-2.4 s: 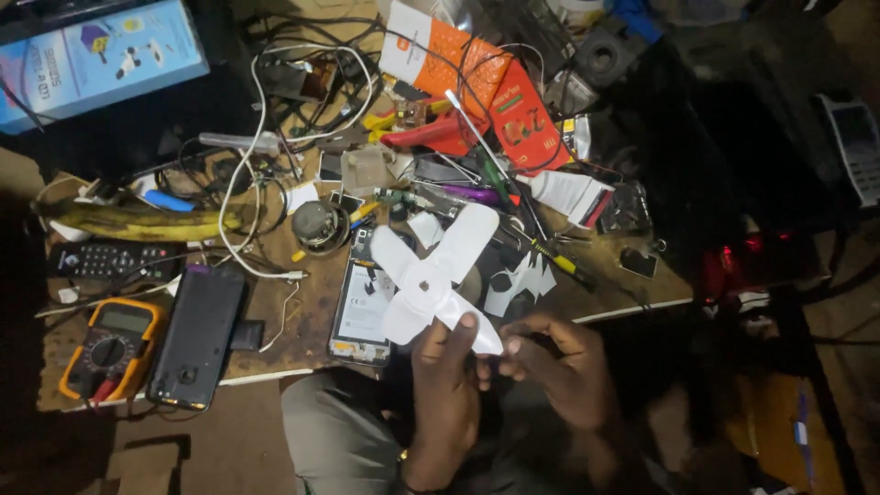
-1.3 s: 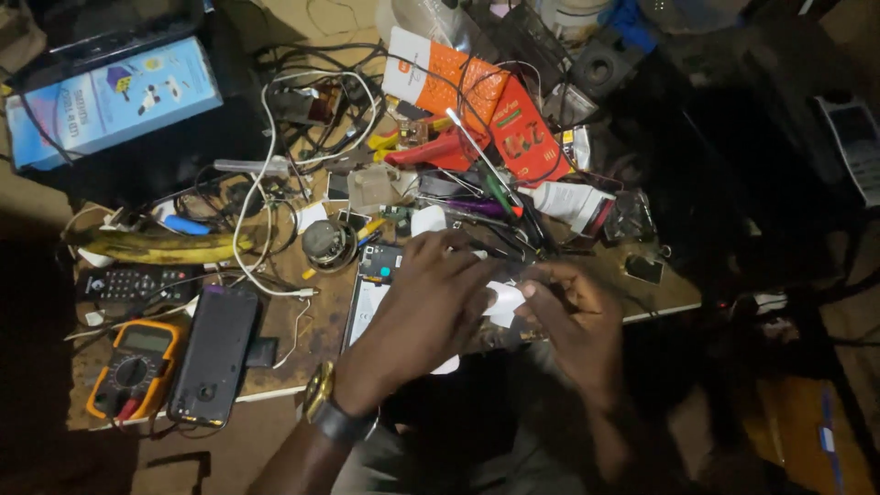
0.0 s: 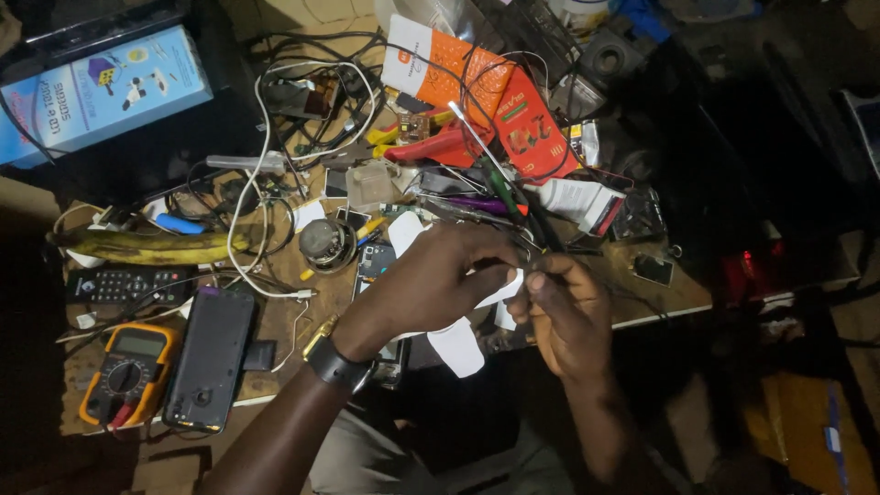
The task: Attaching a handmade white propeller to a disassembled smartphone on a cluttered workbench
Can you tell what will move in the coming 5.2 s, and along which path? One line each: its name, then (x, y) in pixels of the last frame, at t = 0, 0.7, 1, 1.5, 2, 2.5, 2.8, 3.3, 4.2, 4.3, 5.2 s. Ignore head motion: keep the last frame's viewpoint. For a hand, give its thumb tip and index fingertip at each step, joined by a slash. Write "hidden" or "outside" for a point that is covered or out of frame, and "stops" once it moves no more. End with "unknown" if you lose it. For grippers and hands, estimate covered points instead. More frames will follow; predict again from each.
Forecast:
white four-blade propeller: (435, 302) (439, 304) (440, 306) (439, 309) (440, 309) (444, 310) (446, 311) (447, 311) (451, 310) (449, 310) (455, 306)

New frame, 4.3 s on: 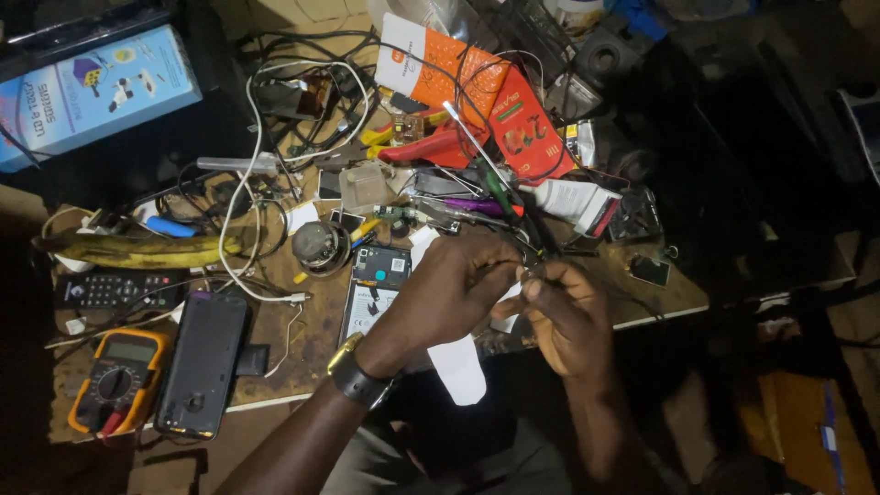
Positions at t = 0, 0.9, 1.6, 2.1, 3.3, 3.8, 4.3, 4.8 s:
razor blade: (525, 276) (532, 279) (526, 288) (542, 275) (541, 350) hidden hidden hidden
left hand: (510, 267)/(522, 265) (515, 262)/(522, 268) (519, 251)/(524, 256) (520, 277)/(539, 257) (453, 448)/(456, 423) outside outside (451, 474)/(447, 479)
right hand: (529, 284)/(529, 282) (533, 283)/(529, 286) (532, 295)/(527, 295) (549, 278)/(556, 272) (587, 349)/(582, 349) (549, 426)/(536, 418) (504, 456)/(501, 443) (518, 231)/(514, 236)

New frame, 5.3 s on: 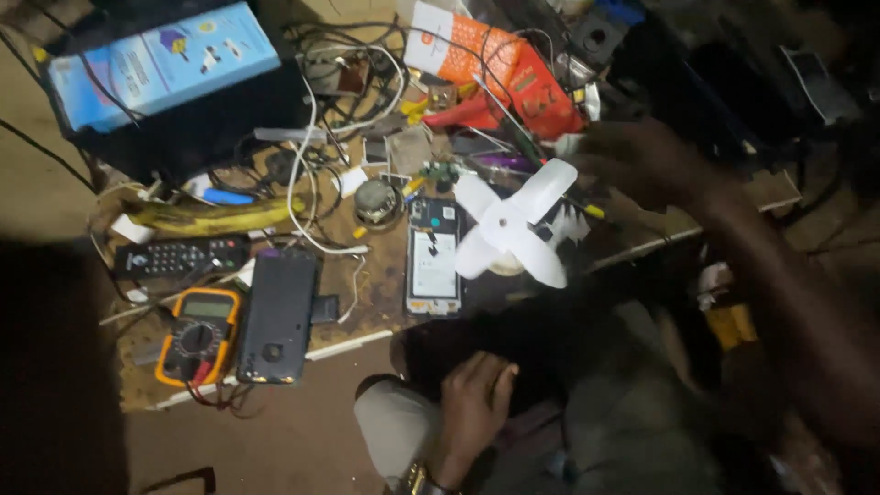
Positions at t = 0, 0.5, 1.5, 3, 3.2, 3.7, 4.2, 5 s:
left hand: (510, 365)/(505, 378) (520, 348)/(520, 349) (529, 286)/(532, 301) (529, 304)/(537, 306) (526, 302)/(538, 312) (527, 298)/(535, 308) (517, 294)/(533, 302) (532, 296)/(528, 301)
right hand: (582, 166)/(576, 164) (662, 293)/(650, 288) (564, 301)/(554, 292) (558, 293)/(545, 284) (559, 292)/(545, 287) (555, 294)/(541, 287) (552, 287)/(538, 285) (557, 298)/(543, 291)

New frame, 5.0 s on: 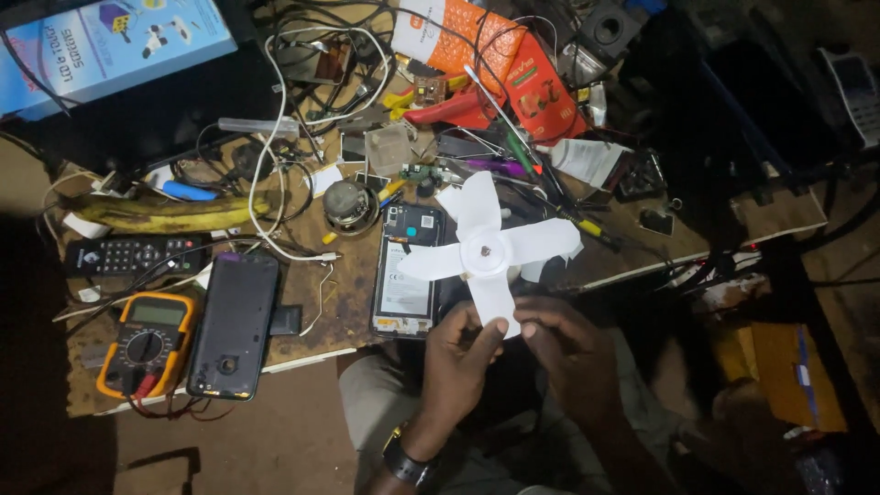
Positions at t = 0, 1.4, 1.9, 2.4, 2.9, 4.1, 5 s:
razor blade: hidden hidden hidden (508, 325) (521, 323) (495, 395) (495, 396)
bunch of white offcuts: (547, 263) (547, 263) (547, 263) (547, 263) (547, 263) (566, 239) (557, 254)
left hand: (503, 322)/(500, 325) (489, 300)/(508, 301) (490, 302)/(504, 297) (485, 306)/(501, 305) (502, 343)/(502, 328) (475, 387)/(490, 389) (482, 387)/(496, 391)
right hand: (530, 327)/(516, 318) (520, 326)/(516, 330) (513, 334)/(509, 333) (512, 325)/(507, 322) (518, 328)/(529, 331) (573, 233)/(572, 218) (552, 238)/(558, 226)

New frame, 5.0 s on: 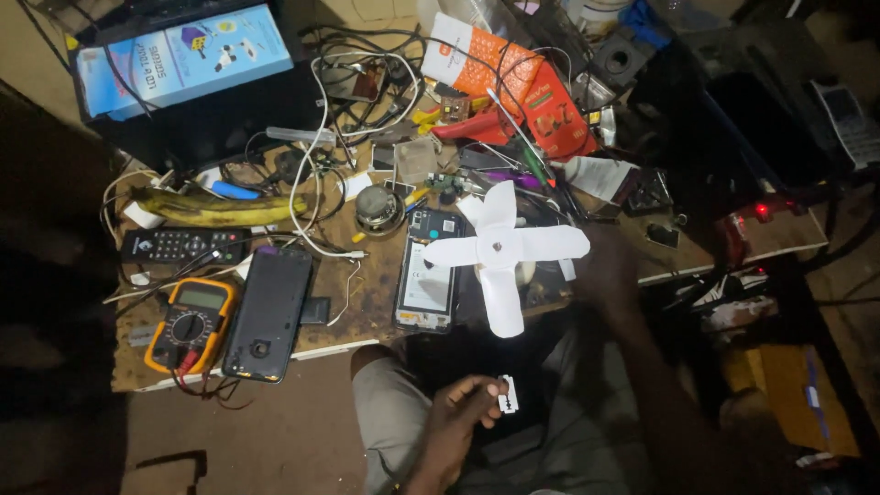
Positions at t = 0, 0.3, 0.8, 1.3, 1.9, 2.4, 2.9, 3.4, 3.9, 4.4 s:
razor blade: (507, 395) (504, 392) hidden hidden hidden (483, 376) (482, 376) (479, 375) hidden hidden
bunch of white offcuts: (568, 265) (614, 247) (442, 412) (348, 298) (343, 305) stops
left hand: (495, 385)/(507, 390) (492, 384)/(505, 388) (485, 385)/(496, 387) (489, 405)/(496, 404) (492, 390)/(497, 390) (467, 365)/(483, 371) (467, 364)/(483, 370) (465, 362)/(480, 368) (467, 381)/(478, 381) (460, 373)/(461, 383)
right hand: (563, 251)/(568, 240) (616, 244)/(625, 242) (450, 400)/(449, 395) (353, 297)/(356, 285) (369, 344)/(364, 330) (561, 292)/(556, 280) (562, 245)/(565, 242) (579, 257)/(590, 265) (384, 349)/(378, 337) (374, 308)/(351, 299)

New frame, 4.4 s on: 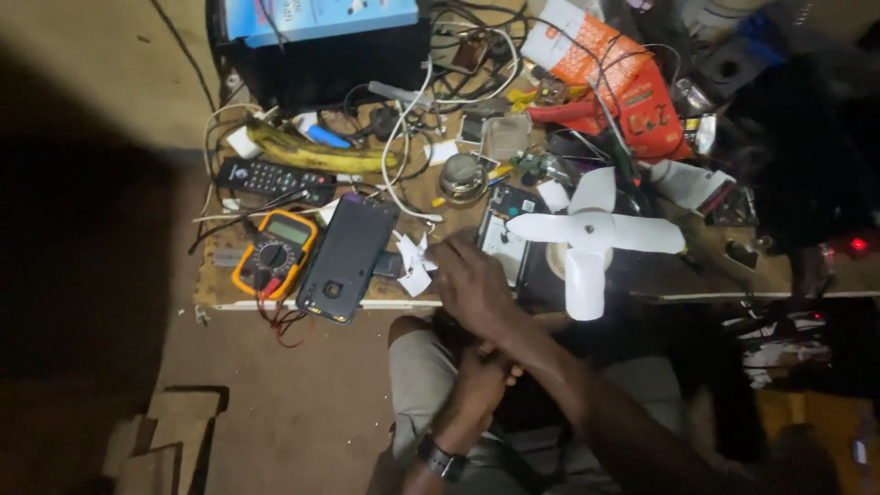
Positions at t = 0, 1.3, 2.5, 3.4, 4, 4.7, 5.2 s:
razor blade: hidden hidden (600, 298) (602, 296) (591, 304) (579, 309) (601, 305)
left hand: (515, 351)/(517, 360) (587, 276)/(576, 280) (611, 279)/(606, 293) (600, 279)/(605, 285) (590, 279)/(590, 285) (588, 278)/(592, 283) (601, 279)/(607, 267)
right hand: (448, 270)/(430, 257) (634, 325)/(623, 307) (608, 299)/(595, 297) (599, 303)/(595, 307) (592, 310)/(585, 316) (585, 314)/(579, 320) (607, 306)/(596, 313)

